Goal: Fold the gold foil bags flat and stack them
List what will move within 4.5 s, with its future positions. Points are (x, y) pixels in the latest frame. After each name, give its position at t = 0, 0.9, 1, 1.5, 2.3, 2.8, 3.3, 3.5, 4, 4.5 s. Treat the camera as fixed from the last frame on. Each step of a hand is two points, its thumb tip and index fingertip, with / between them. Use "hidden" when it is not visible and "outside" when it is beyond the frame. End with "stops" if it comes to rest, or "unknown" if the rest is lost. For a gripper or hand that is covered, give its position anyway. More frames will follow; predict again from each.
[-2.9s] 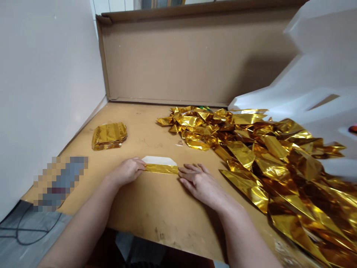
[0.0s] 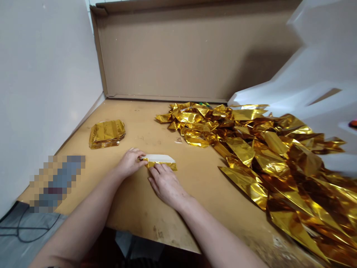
left hand: (146, 162)/(146, 157) (140, 158)/(141, 152) (139, 158)/(141, 153) (142, 156)/(142, 151) (145, 159)/(143, 151) (141, 157)/(141, 151) (147, 163)/(149, 166) (148, 164)/(149, 166) (147, 164)/(149, 166) (151, 169)/(152, 171)
right hand: (150, 176)/(148, 173) (147, 179)/(146, 170) (147, 179)/(146, 170) (147, 178)/(146, 171) (145, 178)/(145, 169) (147, 180)/(147, 173) (148, 181)/(146, 171) (153, 179)/(150, 173) (174, 168)/(165, 166) (169, 166)/(166, 171)

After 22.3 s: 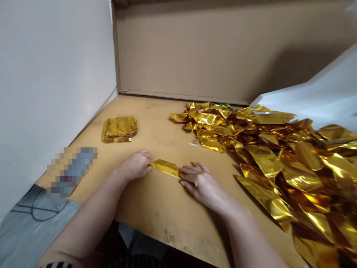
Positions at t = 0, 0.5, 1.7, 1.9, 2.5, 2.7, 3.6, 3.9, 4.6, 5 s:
left hand: (152, 167)/(150, 170) (151, 167)/(149, 170) (156, 171)/(156, 173) (156, 170)/(154, 173) (155, 169)/(152, 173) (155, 169)/(152, 172) (155, 166)/(153, 172) (155, 166)/(154, 170) (166, 178)/(169, 168) (156, 172)/(159, 167)
right hand: (181, 179)/(176, 181) (182, 176)/(174, 179) (179, 181)/(171, 174) (181, 179)/(173, 175) (180, 178)/(174, 174) (180, 177)/(173, 174) (178, 173)/(171, 173) (177, 173)/(170, 174) (170, 179)/(164, 166) (178, 178)/(169, 171)

